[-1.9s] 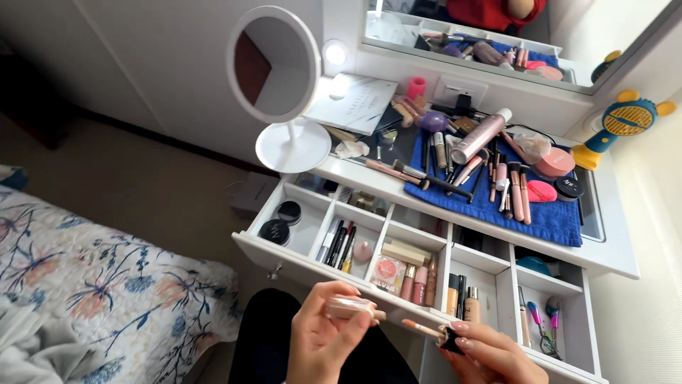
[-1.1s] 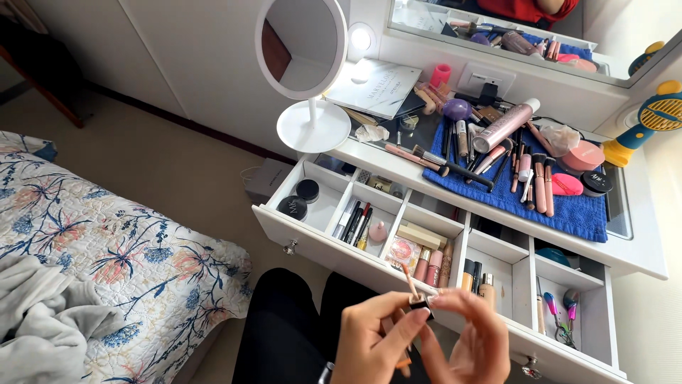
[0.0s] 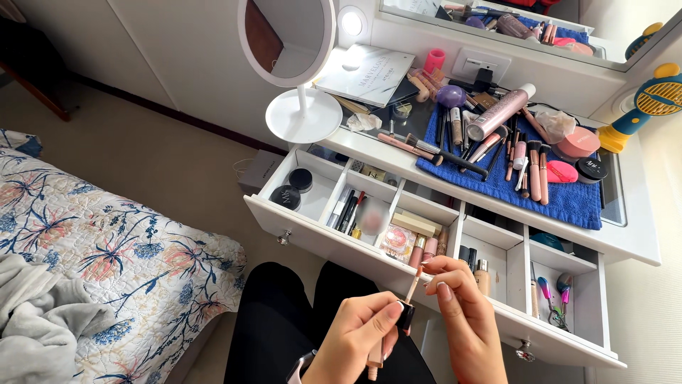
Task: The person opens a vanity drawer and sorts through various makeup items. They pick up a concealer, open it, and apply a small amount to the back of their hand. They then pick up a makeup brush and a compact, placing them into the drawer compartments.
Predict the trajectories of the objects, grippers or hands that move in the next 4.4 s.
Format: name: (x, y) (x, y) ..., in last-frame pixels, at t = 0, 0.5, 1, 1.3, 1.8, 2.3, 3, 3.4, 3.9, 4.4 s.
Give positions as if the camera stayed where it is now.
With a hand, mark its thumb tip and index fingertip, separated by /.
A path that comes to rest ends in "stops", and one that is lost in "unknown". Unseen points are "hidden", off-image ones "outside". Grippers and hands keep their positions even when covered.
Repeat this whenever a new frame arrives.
beige concealer tube: (375, 352) (361, 337) (369, 339) (337, 311) (335, 314) hidden hidden hidden hidden (357, 335)
concealer wand with black cap: (407, 305) (382, 290) (390, 298) (417, 295) (399, 312) (415, 317) (412, 318) (420, 313) (426, 312) (413, 311)
left hand: (400, 305)/(388, 338) (368, 282)/(381, 321) (374, 289)/(388, 326) (331, 274)/(348, 275) (329, 269)/(343, 274) (380, 321)/(385, 301) (376, 317)/(383, 289) (391, 315)/(392, 286) (397, 313)/(397, 285) (347, 287)/(389, 301)
right hand: (444, 287)/(424, 298) (460, 316)/(449, 264) (381, 311)/(370, 281) (404, 312)/(412, 282) (390, 329)/(404, 302) (407, 335)/(427, 304) (402, 336)/(420, 310) (411, 328)/(431, 307) (415, 326)/(436, 306) (401, 328)/(424, 303)

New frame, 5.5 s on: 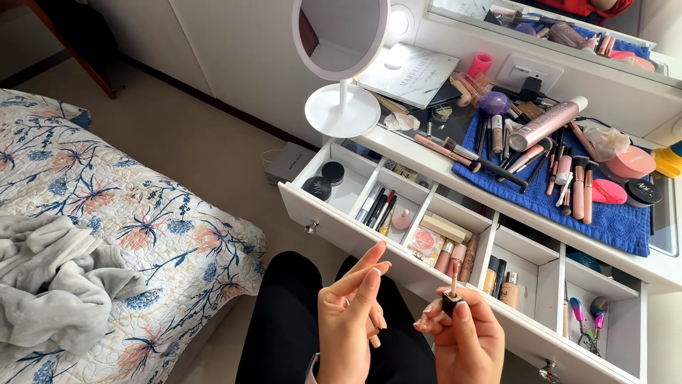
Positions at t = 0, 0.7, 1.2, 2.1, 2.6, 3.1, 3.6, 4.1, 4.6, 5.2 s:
beige concealer tube: (371, 329) (387, 353) (389, 351) (393, 348) hidden hidden hidden (320, 285) (321, 284) (328, 282)
concealer wand with black cap: (452, 298) (460, 321) (473, 335) (473, 324) (430, 329) (421, 314) (423, 313) (389, 312) (362, 312) (365, 315)
left hand: (376, 273)/(395, 266) (394, 302)/(428, 305) (416, 315)/(437, 311) (412, 299)/(434, 292) (438, 316)/(438, 312) (419, 302)/(420, 307) (424, 304)/(418, 311) (273, 242)/(289, 213) (276, 246)/(285, 214) (285, 242)/(301, 215)
right hand: (462, 308)/(442, 295) (436, 310)/(423, 293) (438, 310)/(428, 300) (438, 303)/(426, 313) (409, 338)/(422, 299) (416, 325)/(403, 321) (423, 325)/(407, 331) (391, 326)/(389, 297) (368, 328)/(366, 296) (368, 330)/(365, 301)

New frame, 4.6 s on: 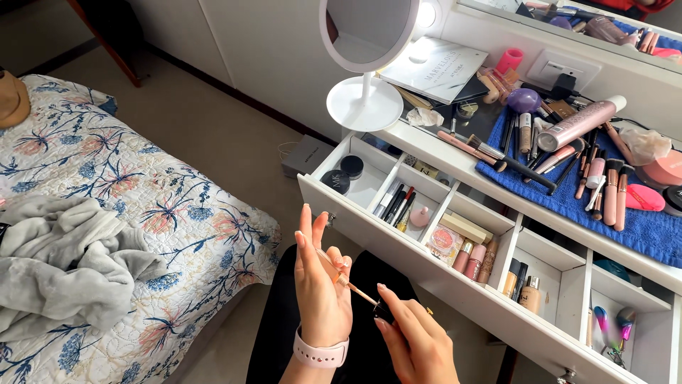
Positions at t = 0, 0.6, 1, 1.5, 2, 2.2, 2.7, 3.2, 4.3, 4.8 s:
beige concealer tube: (338, 274) (343, 274) (372, 294) (384, 292) (374, 297) (366, 292) (392, 297) (423, 274) hidden (500, 250)
concealer wand with black cap: (376, 305) (379, 308) (384, 306) (393, 301) (386, 307) (378, 298) (400, 306) hidden hidden (511, 253)
left hand: (295, 234)/(304, 204) (304, 231)/(319, 205) (348, 248)/(381, 235) (374, 255)/(398, 271) (362, 255)/(386, 260) (348, 251)/(367, 279) (399, 261)/(419, 243) (412, 279)/(417, 257) (404, 263)/(408, 255) (437, 289)/(427, 257)
right hand: (381, 321)/(380, 289) (381, 324)/(380, 295) (384, 313)/(384, 293) (399, 303)/(389, 317) (390, 293)/(398, 337) (375, 301)/(376, 305) (394, 283)/(404, 324) (443, 281)/(431, 297) (510, 259)/(510, 269) (499, 128)/(506, 139)

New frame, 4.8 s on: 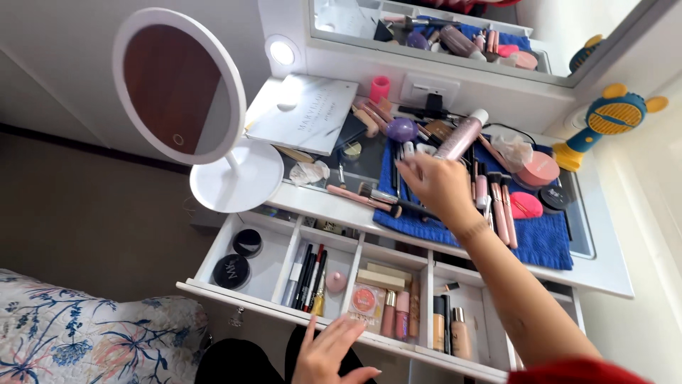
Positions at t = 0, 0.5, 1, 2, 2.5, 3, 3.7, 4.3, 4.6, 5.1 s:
foundation bottle with gold cap: (367, 122) (431, 186) (514, 268) (473, 350) stops
left hand: (380, 366)/(363, 327) (359, 347)/(358, 331) (349, 348)/(346, 315) (346, 347)/(350, 321) (342, 344)/(350, 322) (338, 340)/(348, 326) (336, 345)/(349, 327) stops
right hand: (399, 164)/(410, 171) (377, 126)/(376, 127) (499, 277)/(505, 248) (503, 324)/(460, 296) (458, 241)/(455, 230) (472, 241)/(466, 230) (467, 241)/(463, 235) (468, 245)/(462, 240) (467, 244)/(462, 241) (491, 326)/(501, 301)

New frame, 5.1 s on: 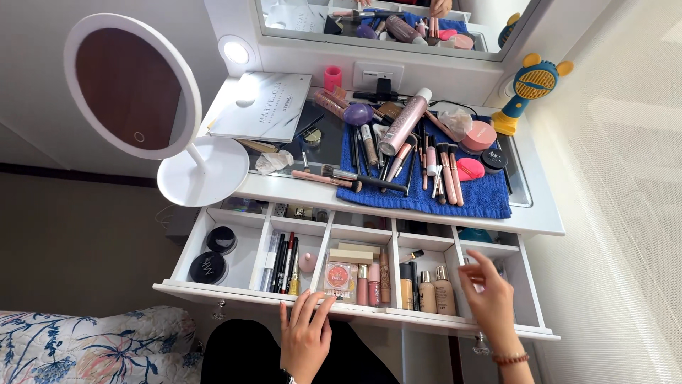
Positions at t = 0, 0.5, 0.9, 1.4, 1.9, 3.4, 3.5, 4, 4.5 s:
concealer tube with silver cap: (369, 144) (369, 144) (369, 144) (369, 144) (369, 144) (362, 139) (362, 136) (432, 258) (415, 250)
left hand: (323, 320)/(333, 300) (324, 318)/(334, 299) (323, 319)/(334, 300) (322, 319)/(334, 301) (323, 317)/(334, 300) (328, 333)/(334, 306) (326, 332)/(334, 307) (324, 328)/(332, 310) (322, 327)/(331, 307)
right hand: (461, 276)/(466, 252) (424, 260)/(414, 253) (422, 263)/(414, 259) (467, 209)/(459, 203) (452, 239)/(449, 211) (362, 154)/(375, 159) (367, 148)/(378, 156) (454, 272)/(462, 271) (451, 265)/(435, 255)

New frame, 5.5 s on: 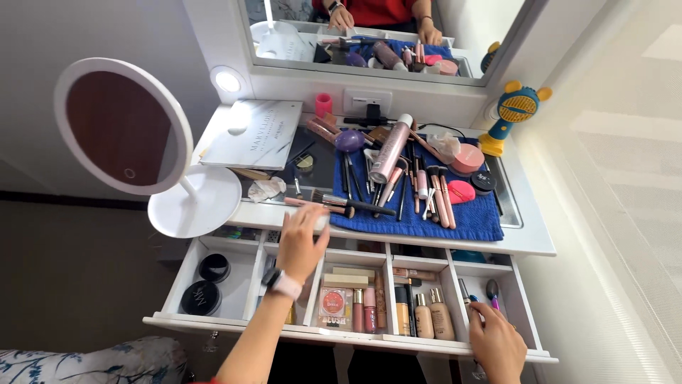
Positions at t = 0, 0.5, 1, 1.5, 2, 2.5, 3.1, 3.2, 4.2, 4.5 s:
black and silver makeup brush: (353, 204) (365, 207) (408, 281) (419, 328) (372, 345) (494, 218) (446, 190) stops
pink makeup brush: (322, 207) (339, 218) (341, 261) (345, 327) (360, 338) (401, 272) (441, 206) stops
left hand: (326, 226)/(328, 214) (343, 222)/(330, 210) (376, 306)/(371, 297) (367, 327)/(367, 328) (362, 334)/(385, 328) (348, 357)/(357, 342) (358, 357)/(345, 334) (360, 361)/(345, 338) (327, 344)/(335, 335) (333, 338)/(342, 327)
right hand: (478, 314)/(470, 308) (479, 313)/(471, 308) (404, 308)/(434, 273) (411, 340)/(414, 333) (360, 364)/(368, 343) (485, 230)/(499, 205) (456, 216)/(460, 202) (458, 225)/(461, 211) (419, 298)/(415, 292) (423, 299)/(419, 293)

